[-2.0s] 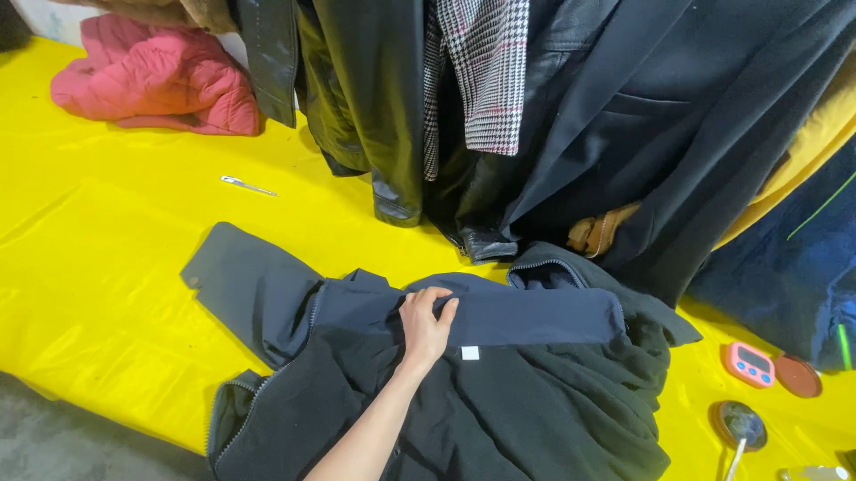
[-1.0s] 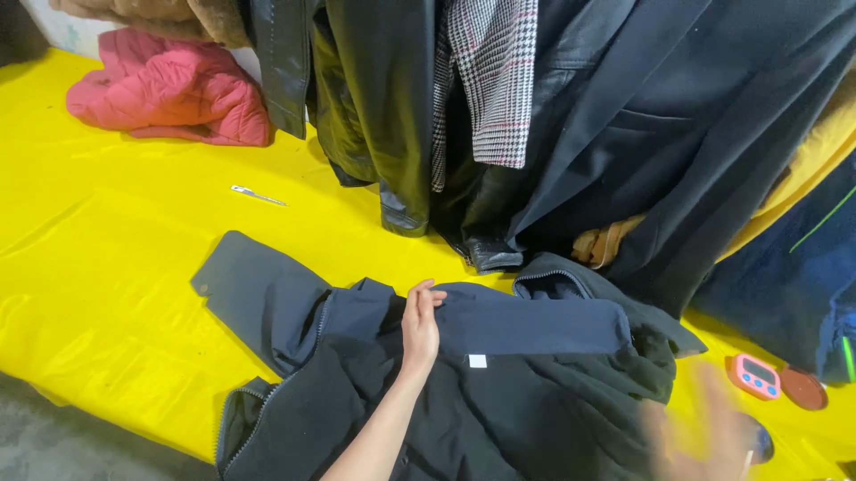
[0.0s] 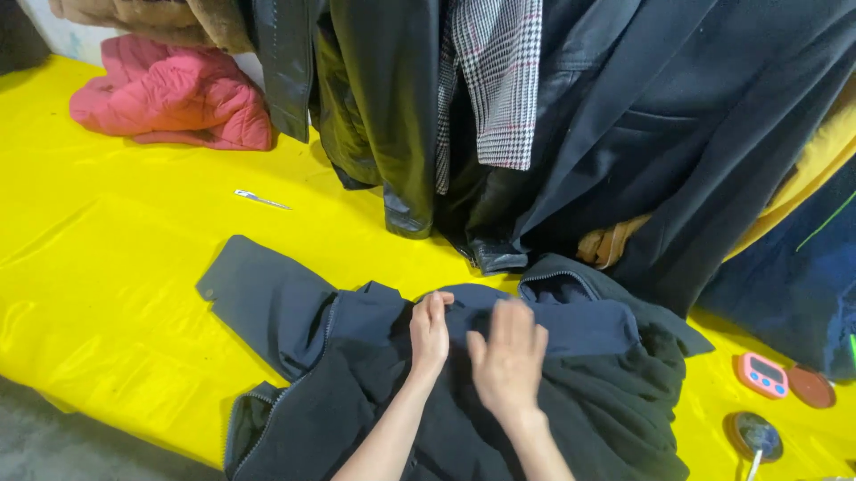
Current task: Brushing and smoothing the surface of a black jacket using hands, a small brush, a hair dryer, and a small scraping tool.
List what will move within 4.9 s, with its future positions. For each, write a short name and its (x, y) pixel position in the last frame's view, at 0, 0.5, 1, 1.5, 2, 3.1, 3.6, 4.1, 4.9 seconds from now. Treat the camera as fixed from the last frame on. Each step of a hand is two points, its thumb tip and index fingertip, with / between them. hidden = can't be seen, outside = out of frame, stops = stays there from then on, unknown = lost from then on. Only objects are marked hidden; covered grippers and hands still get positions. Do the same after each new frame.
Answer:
left hand: (439, 294)/(453, 293) (456, 301)/(460, 298) (438, 297)/(453, 297) (439, 297)/(453, 299) (424, 297)/(448, 300) (430, 296)/(445, 294) (432, 296)/(445, 293) (475, 318)/(479, 312) (497, 364)/(477, 321)
right hand: (471, 336)/(489, 313) (476, 339)/(503, 308) (460, 351)/(486, 317) (474, 345)/(518, 325) (446, 361)/(447, 327) (452, 357)/(457, 336) (462, 352)/(487, 321) (511, 348)/(526, 322) (542, 353)/(551, 321)

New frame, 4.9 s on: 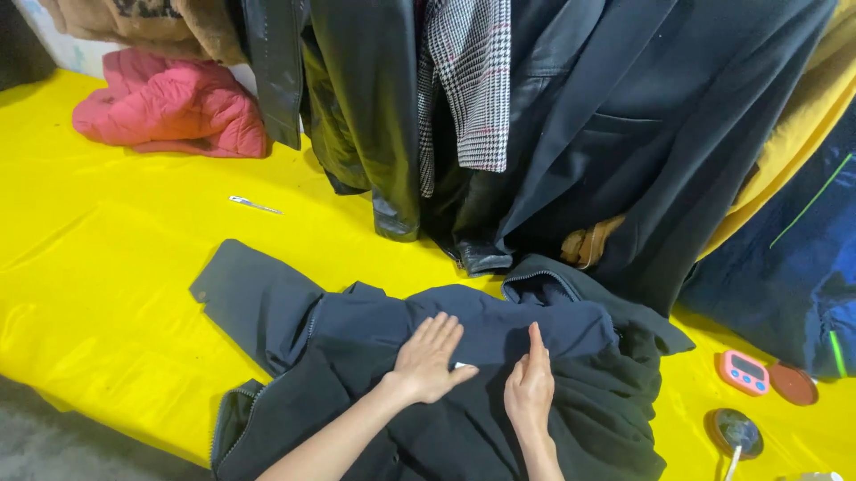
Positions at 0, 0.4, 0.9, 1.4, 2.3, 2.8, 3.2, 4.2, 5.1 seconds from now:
left hand: (480, 365)/(462, 324) (423, 326)/(409, 295) (429, 307)/(425, 299) (479, 329)/(479, 297) (427, 336)/(403, 299) (412, 326)/(407, 303) (409, 326)/(406, 305) stops
right hand: (525, 355)/(534, 324) (511, 353)/(529, 325) (503, 349)/(526, 326) (512, 350)/(534, 328) (478, 340)/(503, 310) (433, 358)/(460, 325) (417, 357)/(428, 338) (418, 358)/(438, 321) (449, 377)/(471, 344)

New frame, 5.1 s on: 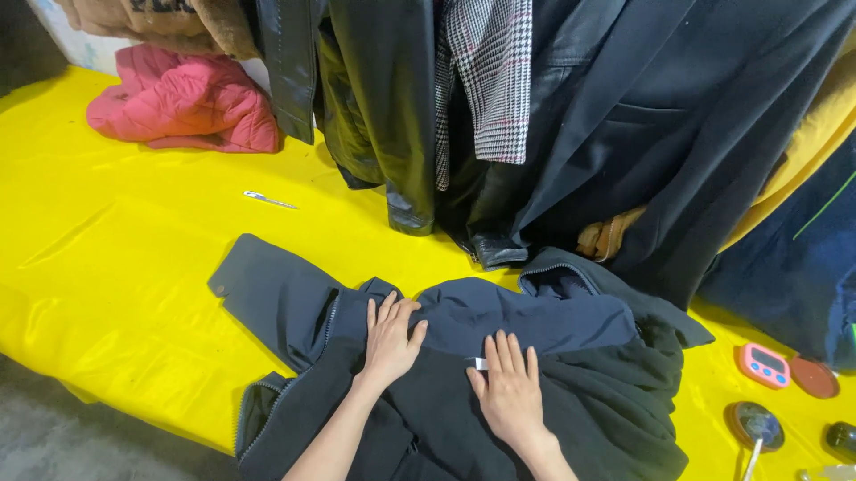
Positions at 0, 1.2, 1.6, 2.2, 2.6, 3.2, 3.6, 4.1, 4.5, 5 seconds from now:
black jacket: (472, 385) (434, 300) (401, 299) (422, 378) (424, 367) (440, 363) (427, 366) (451, 346) (431, 382) (423, 383)
left hand: (426, 320)/(422, 305) outside (224, 62)/(204, 74) (395, 275)/(379, 262) (460, 319)/(443, 298) (293, 224)/(308, 229) (249, 284)/(287, 264) (264, 217)/(262, 203) (335, 282)/(330, 240) (403, 326)/(444, 313)
right hand: (464, 370)/(485, 337) (657, 277)/(654, 302) (605, 311)/(585, 300) (627, 300)/(622, 283) (592, 340)/(592, 321) (613, 388)/(615, 383) (558, 319)/(585, 311) (691, 293)/(716, 289) (584, 351)/(608, 332) (498, 367)/(510, 336)

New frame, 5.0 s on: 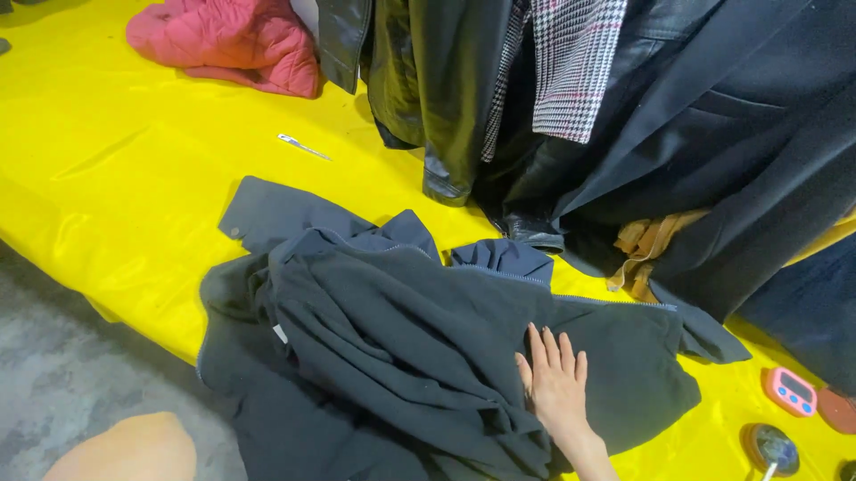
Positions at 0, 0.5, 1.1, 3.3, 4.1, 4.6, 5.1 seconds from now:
black jacket: (435, 358) (435, 358) (435, 358) (435, 358) (449, 365) (466, 384) (489, 322)
small red-handled scraping tool: hidden hidden hidden hidden (623, 349) (832, 409) (700, 276)
left hand: (473, 312)/(508, 301) (442, 268)/(469, 264) (480, 284)/(496, 279) (394, 285)/(397, 243) (378, 285)/(383, 264) (413, 301)/(420, 279) (448, 156)/(465, 109)
right hand: (514, 354)/(530, 326) (515, 356)/(533, 325) (518, 338)/(532, 308) (800, 447)/(828, 428) (609, 352)/(618, 343) (774, 399)/(765, 404) (697, 280)/(701, 254)

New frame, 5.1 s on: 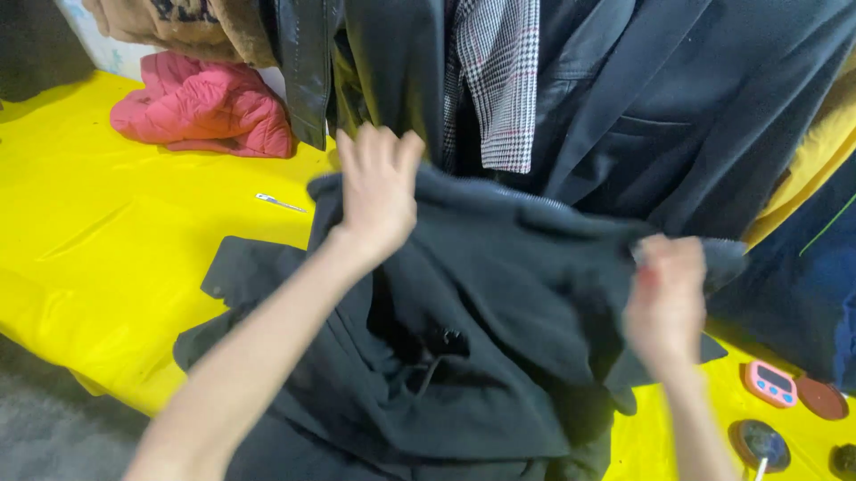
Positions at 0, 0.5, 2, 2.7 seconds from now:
black jacket: (455, 334) (432, 362) stops
small red-handled scraping tool: (646, 271) (601, 353) (554, 319) (580, 323)
left hand: (408, 193)/(416, 152) (458, 348)/(444, 301) (472, 344)/(462, 306) (472, 344)/(461, 311)
right hand: (643, 275)/(643, 251) (588, 355)/(603, 345) (544, 328)/(556, 316) (579, 328)/(583, 315)

